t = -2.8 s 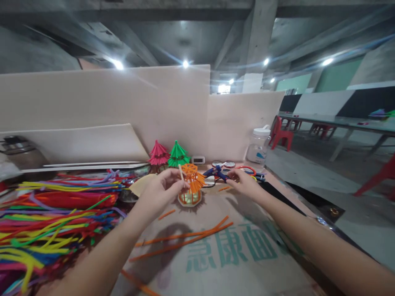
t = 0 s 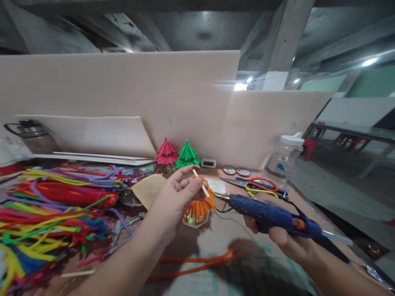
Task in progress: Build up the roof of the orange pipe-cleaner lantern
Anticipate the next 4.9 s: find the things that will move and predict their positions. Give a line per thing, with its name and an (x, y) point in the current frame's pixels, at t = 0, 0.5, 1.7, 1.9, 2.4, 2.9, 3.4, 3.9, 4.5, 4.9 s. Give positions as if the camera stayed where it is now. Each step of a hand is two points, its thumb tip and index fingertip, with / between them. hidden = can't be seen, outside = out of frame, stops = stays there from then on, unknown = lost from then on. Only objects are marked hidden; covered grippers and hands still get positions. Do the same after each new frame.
short wooden stick: (201, 183) (203, 185) (203, 186) (203, 185) (172, 163) (171, 161) (171, 162) (177, 165) (215, 195) (220, 198)
blue hot glue gun: (270, 215) (268, 217) (268, 217) (267, 217) (232, 178) (232, 180) stops
orange pipe-cleaner lantern: (198, 207) (198, 207) (198, 207) (198, 207) (198, 207) (198, 207) (198, 207) (196, 199) (222, 231) (220, 237)
left hand: (208, 178)/(198, 169) (210, 179)/(199, 175) (210, 180)/(202, 179) (210, 180)/(203, 180) (177, 156)/(170, 159) (173, 154)/(168, 157) (172, 154)/(168, 154) (181, 159)/(175, 156) (219, 193)/(215, 179) (223, 199)/(224, 185)
right hand: (279, 248)/(258, 229) (276, 244)/(256, 227) (274, 243)/(247, 219) (275, 245)/(251, 223) (229, 183)/(232, 184) unknown

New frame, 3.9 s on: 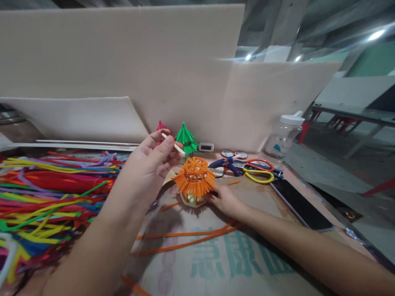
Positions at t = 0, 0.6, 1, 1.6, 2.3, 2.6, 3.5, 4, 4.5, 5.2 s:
short wooden stick: (173, 145) (213, 175) (218, 178) (219, 181) (220, 182) (219, 181) (220, 179) (218, 182) stops
orange pipe-cleaner lantern: (195, 181) (224, 207) (224, 210) stops
left hand: (178, 138)/(170, 136) (219, 173)/(214, 159) (223, 178)/(224, 164) (221, 179)/(227, 169) (223, 181)/(228, 173) (222, 181)/(228, 172) (222, 182)/(226, 160) (222, 182)/(228, 172) (223, 182)/(229, 169) (221, 183)/(221, 187)
right hand: (204, 197)/(201, 199) (234, 225)/(229, 233) (232, 229)/(222, 235) (231, 229)/(221, 234) (230, 227)/(223, 236) (231, 228)/(222, 236) stops

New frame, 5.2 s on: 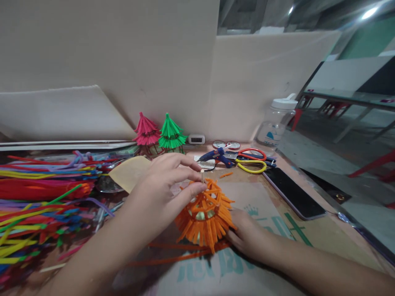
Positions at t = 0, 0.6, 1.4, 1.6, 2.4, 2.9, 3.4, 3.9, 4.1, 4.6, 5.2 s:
short wooden stick: (202, 181) (203, 181) (201, 179) (206, 168) stops
orange pipe-cleaner lantern: (205, 214) (205, 214) (205, 214) (205, 214) (205, 214) (205, 214) (207, 204) (207, 204) (205, 203) (203, 209) (204, 200)
left hand: (202, 181)/(203, 185) (202, 183)/(203, 184) (192, 178)/(207, 165) (193, 177)/(200, 153) (182, 182)/(182, 148) (183, 172)/(177, 175) (197, 215)/(198, 169) (193, 211)/(201, 169) (194, 215)/(199, 175) (196, 227)/(203, 187) (180, 163)/(190, 163)
right hand: (219, 224)/(209, 233) (221, 224)/(209, 233) (221, 226)/(214, 236) (219, 226)/(213, 236) (222, 208)/(216, 212) (222, 209)/(217, 210) (218, 211)/(213, 210) (220, 211)/(216, 213) (224, 207)/(221, 205) (221, 212)/(212, 209) (219, 213)/(208, 212)

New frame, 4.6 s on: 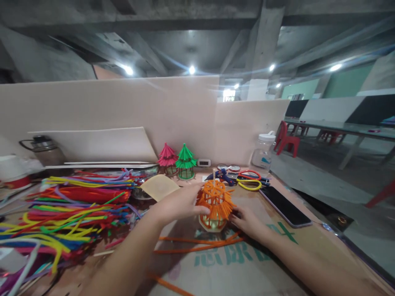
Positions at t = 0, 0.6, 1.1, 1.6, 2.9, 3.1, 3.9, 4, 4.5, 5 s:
left hand: (210, 214)/(213, 191) (201, 172)/(205, 174) (215, 170)/(215, 168) (215, 173)/(216, 165) (213, 175)/(216, 169) (213, 176)/(216, 168) (213, 177)/(220, 170) (213, 178)/(219, 170) (215, 177)/(217, 166) (214, 175)/(215, 177)

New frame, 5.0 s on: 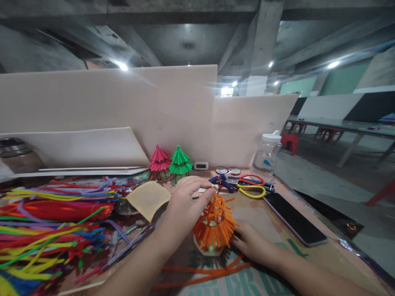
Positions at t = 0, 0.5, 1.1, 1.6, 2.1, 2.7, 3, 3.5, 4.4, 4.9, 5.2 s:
left hand: (212, 189)/(214, 190) (213, 191)/(213, 191) (204, 185)/(216, 184) (206, 184)/(208, 179) (205, 180)/(212, 183) (214, 192)/(214, 189) (213, 192)/(213, 195) (213, 191)/(213, 190) (213, 192)/(213, 193) (211, 209)/(212, 182) (212, 234)/(217, 189)
right hand: (225, 235)/(219, 240) (224, 235)/(217, 239) (225, 235)/(218, 238) (226, 234)/(221, 239) (227, 235)/(222, 239) (225, 235)/(219, 240) (225, 236)/(219, 241) (226, 235)/(221, 240) (227, 235)/(221, 239) (228, 236)/(221, 240) (230, 239)/(224, 247)

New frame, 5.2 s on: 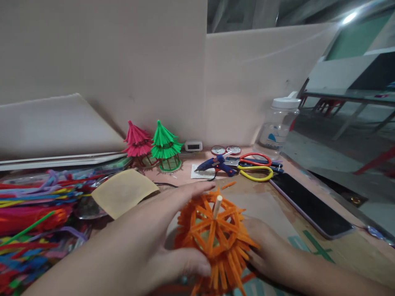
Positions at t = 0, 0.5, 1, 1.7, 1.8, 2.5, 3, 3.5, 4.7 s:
short wooden stick: (217, 207) (217, 207) (206, 202) (206, 194) (210, 196) (218, 202) (218, 204) (217, 209) (214, 196)
orange pipe-cleaner lantern: (216, 240) (208, 233) (208, 242) (207, 246) (209, 250) (218, 258) (219, 259) (218, 268) (217, 243)
left hand: (203, 258)/(210, 184) (203, 241)/(208, 184) (202, 239)/(208, 184) (203, 197)/(198, 199) (204, 194)/(204, 182) (216, 214)/(221, 182) (220, 210)/(222, 183) (220, 214)/(225, 195) (216, 206)/(212, 182)
right hand: (230, 243)/(222, 254) (256, 209)/(256, 222) (201, 187)/(190, 191) (206, 194)/(193, 183) (206, 195)/(192, 185) (209, 198)/(214, 211) (210, 196)/(214, 210) (206, 204)/(207, 216) (231, 242)/(240, 230)

